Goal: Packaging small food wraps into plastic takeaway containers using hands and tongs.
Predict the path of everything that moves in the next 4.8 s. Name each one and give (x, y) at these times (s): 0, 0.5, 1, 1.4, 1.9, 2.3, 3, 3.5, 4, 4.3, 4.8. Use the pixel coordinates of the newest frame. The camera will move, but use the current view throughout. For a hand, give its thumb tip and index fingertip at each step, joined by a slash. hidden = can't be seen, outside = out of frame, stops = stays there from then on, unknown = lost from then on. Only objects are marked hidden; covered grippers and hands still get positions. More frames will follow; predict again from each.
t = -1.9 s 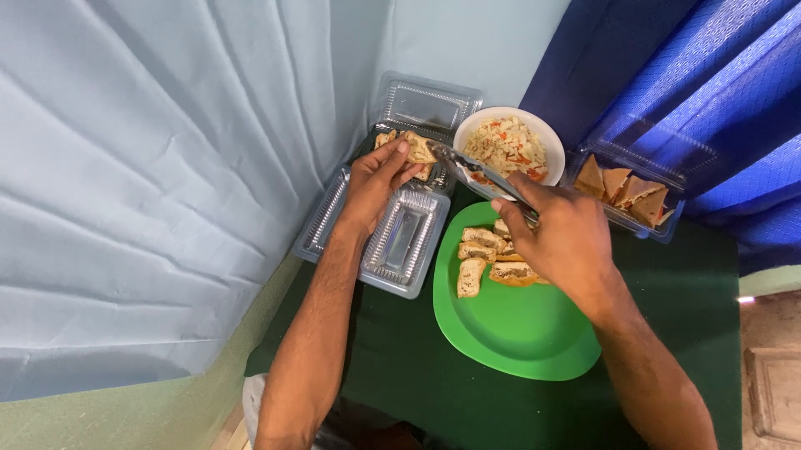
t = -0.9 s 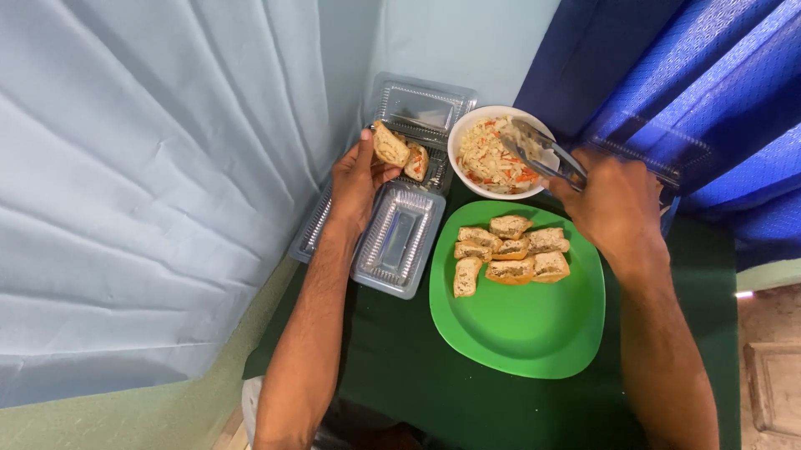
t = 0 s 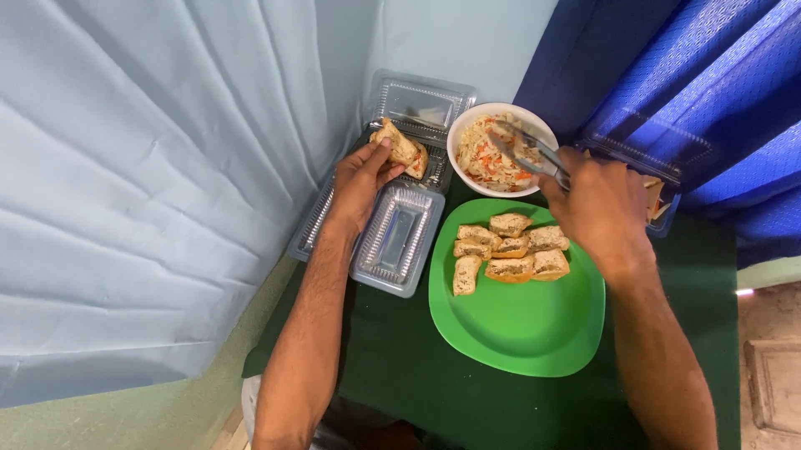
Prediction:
metal tongs: (538, 157) (554, 151) (561, 162) (532, 165) (561, 151) (552, 158) (549, 157) (537, 156) (533, 154) (540, 151) (528, 156)
right hand: (541, 178)/(554, 160) (557, 173)/(579, 170) (566, 183)/(583, 177) (542, 182)/(553, 177) (567, 167)/(585, 156) (553, 173)/(572, 179) (552, 170)/(567, 180) (548, 170)/(556, 174) (543, 167)/(552, 164) (548, 170)/(561, 164) (535, 170)/(545, 173)

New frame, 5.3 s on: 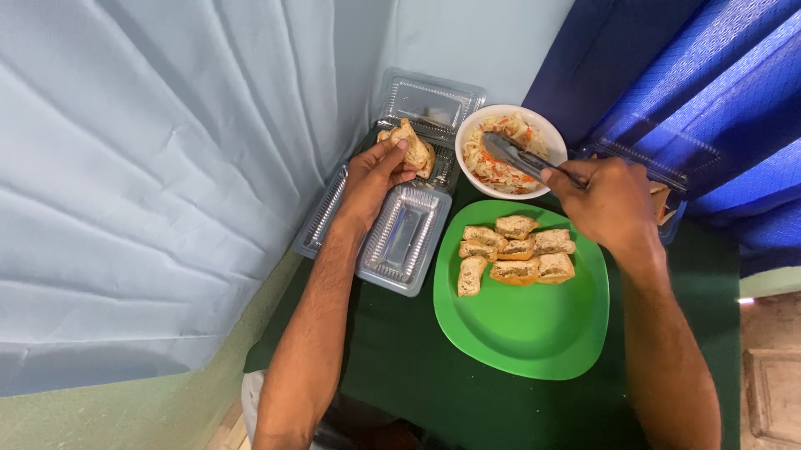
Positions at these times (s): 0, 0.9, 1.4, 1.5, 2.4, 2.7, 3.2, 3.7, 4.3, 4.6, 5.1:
metal tongs: (532, 164) (487, 183) (502, 169) (497, 172) (494, 175) (494, 174) (496, 174) (486, 180) (484, 178) (482, 179) (538, 145)
fried tofu pocket: (411, 145) (420, 147) (421, 147) (421, 147) (421, 149) (422, 147) (422, 146) (427, 154) (424, 150) (418, 148) (413, 141)
left hand: (406, 142)/(408, 143) (413, 147)/(420, 138) (411, 145)/(421, 140) (410, 144)/(421, 142) (410, 142)/(418, 141) (409, 141)/(418, 143) (408, 140)/(420, 146) (414, 149)/(426, 154) (416, 144)/(428, 149) (411, 141)/(422, 147) (401, 139)/(415, 141)
right hand: (545, 176)/(550, 173) (508, 198)/(512, 188) (530, 185)/(538, 169) (523, 188)/(533, 174) (521, 188)/(526, 177) (519, 188)/(525, 177) (518, 189)/(525, 175) (508, 199)/(513, 182) (509, 202)/(508, 185) (508, 200)/(507, 182) (544, 171)/(553, 167)

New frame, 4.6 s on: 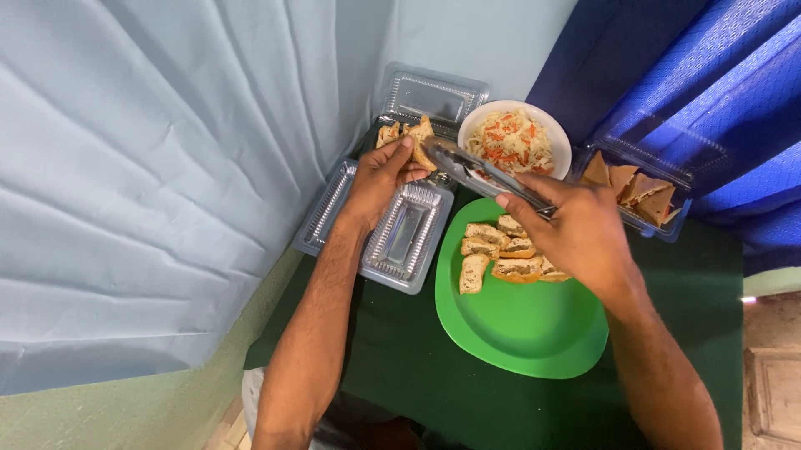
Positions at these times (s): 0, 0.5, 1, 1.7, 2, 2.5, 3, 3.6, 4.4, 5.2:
metal tongs: (486, 176) (542, 141) (542, 153) (517, 159) (490, 177) (489, 176) (504, 162) (543, 157) (534, 155) (488, 172)
fried tofu pocket: (421, 144) (415, 137) (410, 133) (418, 139) (421, 139) (423, 141) (422, 139) (409, 131) (416, 135) (421, 139)
left hand: (413, 137)/(424, 143) (403, 135)/(417, 137) (428, 152)/(417, 135) (435, 162)/(421, 134) (440, 165)/(427, 135) (443, 167)/(431, 137) (437, 162)/(423, 136) (420, 153)/(415, 133) (436, 156)/(420, 134) (441, 166)/(428, 137)
right hand: (511, 198)/(510, 179) (548, 168)/(557, 164) (552, 181)/(559, 152) (539, 182)/(543, 160) (510, 198)/(515, 177) (512, 200)/(515, 180) (527, 192)/(527, 173) (553, 178)/(568, 159) (549, 171)/(558, 169) (516, 193)/(521, 178)

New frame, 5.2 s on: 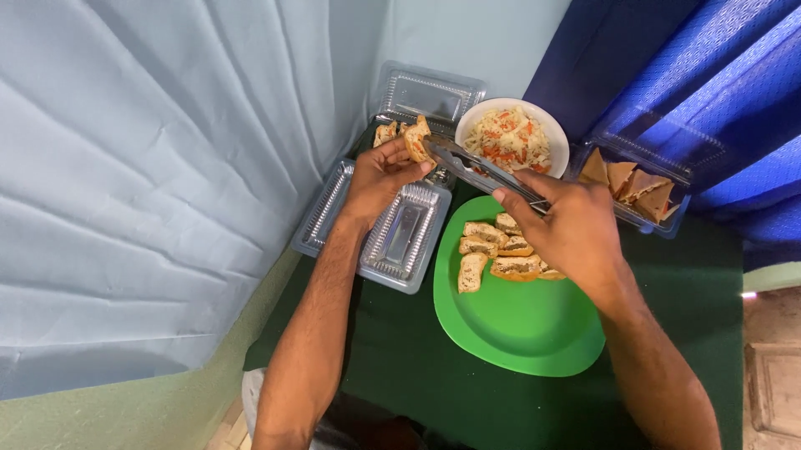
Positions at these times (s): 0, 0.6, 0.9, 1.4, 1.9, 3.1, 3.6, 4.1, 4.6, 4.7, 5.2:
metal tongs: (483, 172) (483, 174) (485, 172) (493, 168) (490, 169) (549, 154) (527, 161) (545, 177) (519, 156) (531, 154) (554, 132)
left hand: (437, 167)/(424, 137) (439, 166)/(426, 138) (435, 168)/(423, 137) (435, 169)/(423, 137) (434, 165)/(422, 136) (417, 156)/(407, 131) (427, 155)/(409, 130) (426, 159)/(410, 133) (422, 160)/(411, 137) stops
right hand: (511, 193)/(516, 178) (511, 189)/(511, 177) (511, 191)/(514, 177) (512, 187)/(515, 171) (511, 190)/(514, 176) (556, 171)/(571, 162) (538, 186)/(548, 159) (563, 197)/(566, 169) (537, 182)/(556, 154) (540, 176)/(563, 151) (570, 153)/(585, 161)

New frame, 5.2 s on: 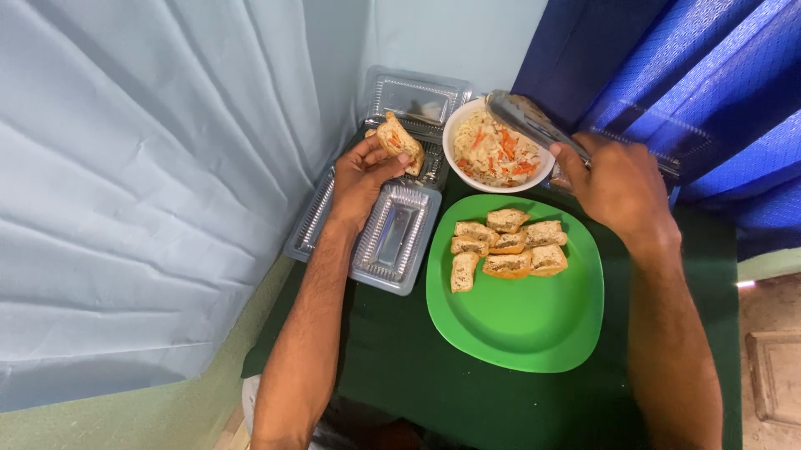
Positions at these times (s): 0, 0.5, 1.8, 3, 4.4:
metal tongs: (541, 129) (541, 142) (518, 156) (482, 173) (547, 148)
left hand: (409, 161)/(397, 137) (409, 161)/(398, 138) (414, 166)/(405, 137) (427, 170)/(412, 140) (405, 156)/(393, 134)
right hand: (557, 148)/(572, 156) (551, 169)/(571, 138) (536, 177)/(549, 154) (509, 186)/(512, 173) (555, 167)/(577, 168)

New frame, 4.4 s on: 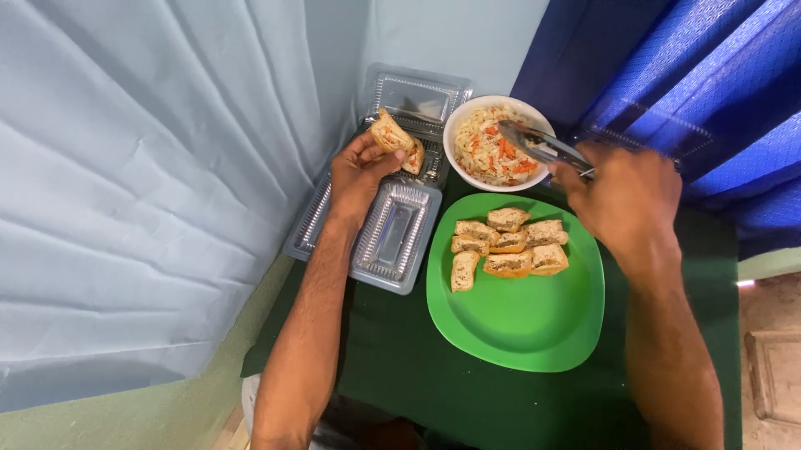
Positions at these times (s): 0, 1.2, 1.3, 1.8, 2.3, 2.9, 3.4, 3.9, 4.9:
metal tongs: (548, 148) (482, 160) (478, 165) (462, 166) (485, 153) (536, 143) (536, 160) (544, 160) (482, 170)
fried tofu pocket: (392, 134) (405, 140) (406, 141) (407, 142) (392, 145) (380, 146) (383, 142) (386, 143) (401, 144)
left hand: (405, 155)/(394, 133) (420, 162)/(403, 134) (421, 163)/(405, 134) (415, 158)/(408, 139) (386, 135)/(391, 142) (382, 138)/(382, 143) (378, 131)/(387, 133) (376, 130)/(389, 137) (390, 133)/(402, 141)
right hand: (556, 166)/(578, 167) (499, 181)/(508, 162) (490, 185)/(503, 168) (483, 190)/(496, 172) (506, 183)/(525, 157) (544, 168)/(571, 147) (546, 178)/(565, 178) (555, 173)/(568, 169) (504, 188)/(505, 174)

